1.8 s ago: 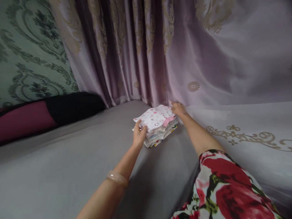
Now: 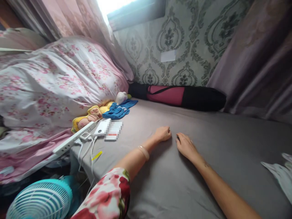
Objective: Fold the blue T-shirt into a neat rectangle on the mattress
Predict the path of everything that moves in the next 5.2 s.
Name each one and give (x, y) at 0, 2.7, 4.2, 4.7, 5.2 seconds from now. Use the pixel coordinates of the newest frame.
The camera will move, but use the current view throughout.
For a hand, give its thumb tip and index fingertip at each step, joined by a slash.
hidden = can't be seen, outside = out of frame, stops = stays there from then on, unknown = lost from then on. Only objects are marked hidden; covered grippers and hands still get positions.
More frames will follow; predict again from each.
blue Pepsi T-shirt: (119, 109) (170, 131) (187, 151) (190, 155) (188, 151)
right hand: (178, 139)/(175, 135) (196, 117)/(197, 113) (207, 125)/(207, 127) (215, 126)/(217, 130) (215, 128)/(216, 133)

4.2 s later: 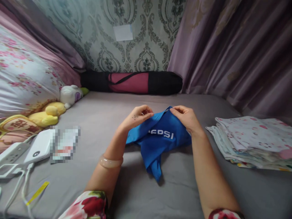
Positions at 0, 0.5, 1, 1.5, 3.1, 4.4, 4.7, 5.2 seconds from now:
blue Pepsi T-shirt: (157, 137) (161, 138) (158, 136) (159, 136) (130, 94) (148, 84) (148, 98) (144, 89)
left hand: (155, 116)/(153, 116) (146, 137)/(149, 128) (143, 117)/(143, 118) (147, 114)/(145, 116) (69, 23)/(78, 33) (103, 30)/(101, 34) (108, 37)/(109, 43) (77, 9)/(90, 22)
right hand: (170, 110)/(170, 111) (176, 109)/(178, 112) (176, 111)/(177, 114) (176, 113)/(177, 115) (176, 52)/(179, 52) (192, 23)/(194, 25) (186, 30)/(185, 38) (209, 24)/(198, 27)

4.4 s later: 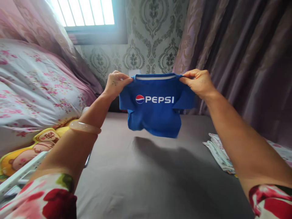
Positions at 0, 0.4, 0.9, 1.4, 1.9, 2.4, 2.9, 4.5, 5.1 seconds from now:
blue Pepsi T-shirt: (155, 106) (155, 115) (157, 111) (153, 124) (153, 173) (152, 166) (152, 148) stops
left hand: (133, 80)/(131, 81) (134, 82)/(133, 84) (129, 77)/(131, 80) (112, 68)/(113, 68) (139, 129)/(138, 132) (140, 128)/(138, 130) (141, 119)/(140, 121) (127, 123)/(126, 125) (126, 124)/(124, 125)
right hand: (177, 79)/(178, 79) (175, 81)/(175, 83) (184, 82)/(180, 81) (206, 79)/(194, 77) (169, 130)/(169, 132) (166, 131)/(166, 132) (164, 122)/(164, 123) (179, 126)/(178, 128) (181, 128)/(181, 128)

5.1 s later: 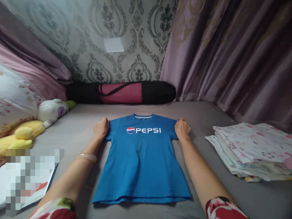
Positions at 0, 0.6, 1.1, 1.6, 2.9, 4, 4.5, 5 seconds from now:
blue Pepsi T-shirt: (142, 156) (142, 155) (142, 155) (142, 155) (142, 159) (141, 164) (142, 163) (141, 166)
left hand: (109, 121)/(107, 122) (130, 123)/(130, 119) (115, 127)/(115, 121) (104, 150)/(101, 150) (101, 188)/(100, 181) (84, 205)/(94, 198) (84, 205)/(95, 198) (76, 206)/(85, 202)
right hand: (179, 121)/(179, 121) (160, 122)/(160, 118) (172, 125)/(173, 120) (190, 159)/(184, 156) (186, 185)/(181, 181) (202, 207)/(191, 211) (205, 207)/(200, 213) (204, 202)/(197, 206)

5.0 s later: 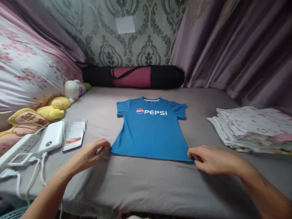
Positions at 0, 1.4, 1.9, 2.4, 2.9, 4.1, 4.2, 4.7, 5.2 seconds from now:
left hand: (105, 149)/(110, 150) (133, 134)/(132, 125) (119, 140)/(121, 132) (116, 139)/(115, 140) (119, 140)/(114, 142) (116, 140)/(114, 144) stops
right hand: (198, 158)/(192, 160) (168, 134)/(168, 124) (181, 156)/(175, 144) (182, 154)/(176, 144) (182, 154)/(176, 143) (181, 155)/(175, 145) (181, 155)/(175, 145) (173, 139)/(175, 142) (154, 112)/(158, 107)

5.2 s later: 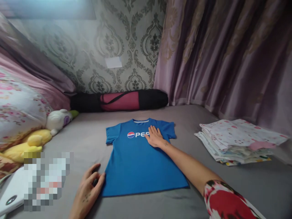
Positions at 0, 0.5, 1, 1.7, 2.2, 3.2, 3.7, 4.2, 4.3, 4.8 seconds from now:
left hand: (105, 173)/(102, 182) (105, 173)/(102, 182) (104, 173)/(102, 182) (105, 173)/(102, 182) (125, 146)/(123, 149) (174, 127)/(173, 126) (161, 114)/(161, 116) (147, 121)/(144, 120) (148, 123)/(143, 119) (144, 129)/(145, 124)
right hand: (144, 134)/(149, 128) (146, 124)/(150, 119) (127, 133)/(129, 127) (137, 122)/(137, 118) (177, 150)/(176, 156) (174, 175)/(175, 175) (174, 174)/(170, 170) (169, 183)/(158, 175) (167, 184)/(158, 180) (166, 169)/(162, 174)

